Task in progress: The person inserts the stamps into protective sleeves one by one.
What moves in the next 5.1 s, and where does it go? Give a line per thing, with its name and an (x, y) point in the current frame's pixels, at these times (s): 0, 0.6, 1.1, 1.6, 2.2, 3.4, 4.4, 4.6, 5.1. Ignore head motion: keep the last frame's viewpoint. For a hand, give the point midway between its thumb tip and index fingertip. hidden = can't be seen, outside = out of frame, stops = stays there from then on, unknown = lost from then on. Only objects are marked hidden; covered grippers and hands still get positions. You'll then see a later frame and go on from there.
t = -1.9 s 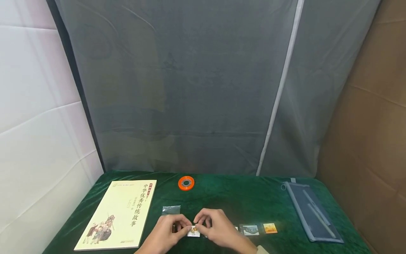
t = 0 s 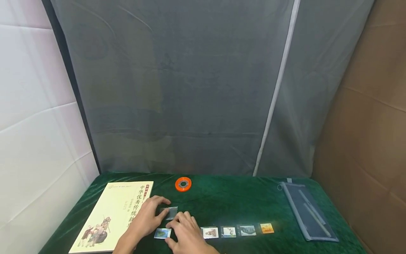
blue and green stamp: (162, 233) (162, 236) (193, 226) (224, 219) (227, 217) (227, 222) (227, 219) stops
clear plastic sleeve: (169, 213) (168, 212) (170, 215) (204, 220) (206, 220) (207, 221) stops
left hand: (162, 206) (162, 209) (163, 207) (197, 213) (203, 217) stops
right hand: (157, 233) (159, 233) (187, 224) (217, 219) (222, 221) (221, 225) (220, 221) stops

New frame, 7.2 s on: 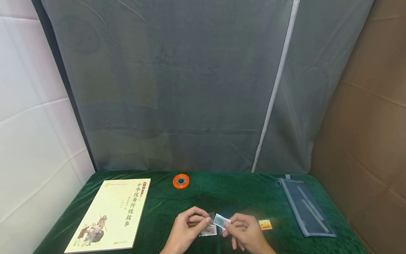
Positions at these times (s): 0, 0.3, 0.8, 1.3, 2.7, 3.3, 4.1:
clear plastic sleeve: (205, 219) (204, 220) (205, 221) (206, 221) (207, 224) (208, 224) (212, 225)
left hand: (201, 216) (201, 216) (203, 219) (203, 220) stops

